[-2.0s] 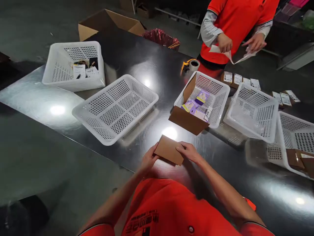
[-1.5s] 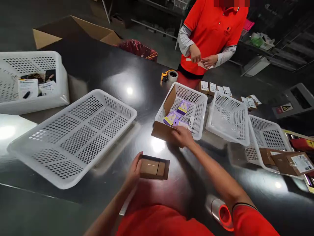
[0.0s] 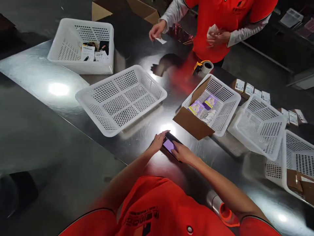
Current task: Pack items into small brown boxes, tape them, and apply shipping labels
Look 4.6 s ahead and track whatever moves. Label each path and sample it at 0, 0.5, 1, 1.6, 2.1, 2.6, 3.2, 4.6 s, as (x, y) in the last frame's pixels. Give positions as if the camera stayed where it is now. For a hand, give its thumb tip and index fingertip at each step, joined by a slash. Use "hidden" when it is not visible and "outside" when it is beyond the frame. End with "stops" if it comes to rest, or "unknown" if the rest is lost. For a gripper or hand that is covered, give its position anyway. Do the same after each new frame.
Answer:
small brown cardboard box: (171, 147) (173, 148) (173, 148) (175, 147) (174, 150) (177, 147) (178, 149) (173, 148)
purple and yellow product pack: (169, 146) (171, 148) (172, 144) (171, 144) (176, 149) (174, 145) (178, 148) hidden
left hand: (163, 133)/(170, 131) (165, 133)/(170, 131) (166, 134)/(171, 131) (166, 134)/(171, 131) (166, 137)/(172, 132) (166, 135)/(172, 132) (170, 136)/(169, 139) (170, 142)/(170, 133)
right hand: (172, 150)/(170, 142) (173, 154)/(172, 141) (178, 150)/(175, 143) (179, 150)/(174, 140) (182, 150)/(179, 145) (177, 153)/(172, 145) (185, 159)/(183, 162) (168, 158)/(177, 143)

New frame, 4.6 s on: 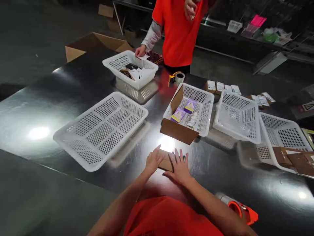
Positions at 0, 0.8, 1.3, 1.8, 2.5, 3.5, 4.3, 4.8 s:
small brown cardboard box: (167, 161) (162, 158) (167, 160) (177, 166) (183, 185) (180, 189) (186, 198) (193, 213)
orange tape dispenser: (239, 210) (239, 210) (239, 210) (219, 202) (192, 191) (190, 188) (195, 211) outside

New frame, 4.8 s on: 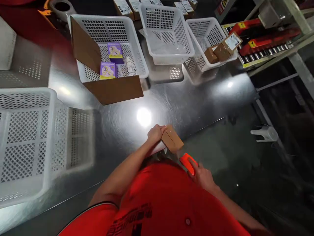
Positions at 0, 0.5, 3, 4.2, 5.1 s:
small brown cardboard box: (172, 140) (168, 134) hidden (169, 86) (169, 86)
small brown cardboard box: (86, 47) (86, 47) (86, 47) (86, 47) (121, 128)
purple and yellow product pack: (108, 71) (108, 71) (108, 71) (138, 77) (147, 110)
orange tape dispenser: (188, 163) (182, 146) (176, 119) (183, 120) (183, 120)
right hand: (188, 167)/(187, 156) (183, 155)/(184, 144) (180, 111)/(187, 102) (131, 69)/(143, 63) (116, 112)/(121, 101)

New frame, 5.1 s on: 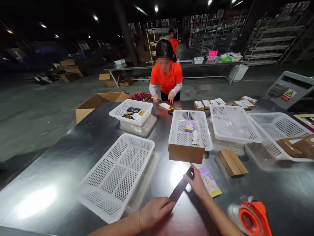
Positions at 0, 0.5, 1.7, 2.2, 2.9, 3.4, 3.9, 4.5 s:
small brown cardboard box: (182, 187) (187, 199) (185, 198) (186, 200) (184, 205) (181, 195) (182, 202) (184, 207)
purple and yellow product pack: (210, 182) (210, 182) (210, 182) (210, 182) (210, 182) (210, 182) (208, 179) (186, 197)
left hand: (173, 206)/(175, 207) (170, 196)/(174, 196) (180, 189)/(176, 175) unknown
right hand: (186, 173)/(190, 162) (196, 198)/(201, 186) (191, 206)/(191, 190) (190, 210)/(194, 195) (194, 203)/(193, 195) (185, 215)/(179, 206) (209, 189)/(212, 175) (195, 216)/(190, 194)

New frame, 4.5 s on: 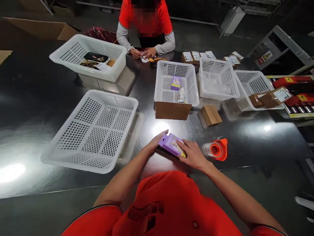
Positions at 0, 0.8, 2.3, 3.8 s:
small brown cardboard box: (169, 152) (177, 151) (178, 150) (196, 158)
orange tape dispenser: (216, 149) (216, 149) (216, 149) (208, 164)
left hand: (166, 133)/(168, 130) (168, 143)/(167, 140) (171, 142)/(169, 136) (198, 150)/(197, 140)

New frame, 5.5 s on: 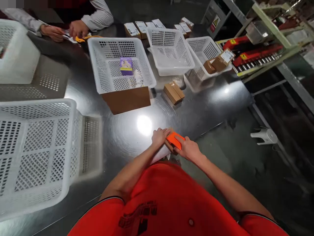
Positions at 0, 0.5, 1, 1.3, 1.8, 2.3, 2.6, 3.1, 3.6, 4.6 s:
small brown cardboard box: (170, 143) (174, 143) (167, 147) (161, 150) (162, 140) (159, 139) (159, 139) (160, 140) (168, 144) (165, 150)
orange tape dispenser: (175, 140) (185, 157) (185, 136) (172, 145) (175, 144) (165, 141) (168, 142) (169, 144) (189, 165) (200, 124)
right hand: (176, 149)/(176, 137) (182, 163)/(183, 156) (184, 144)/(184, 134) (174, 155)/(173, 144) (176, 153)/(174, 143) (170, 150)/(167, 137) (174, 152)/(170, 139) (174, 152)/(171, 140) (191, 173)/(186, 161) (198, 128)/(197, 120)

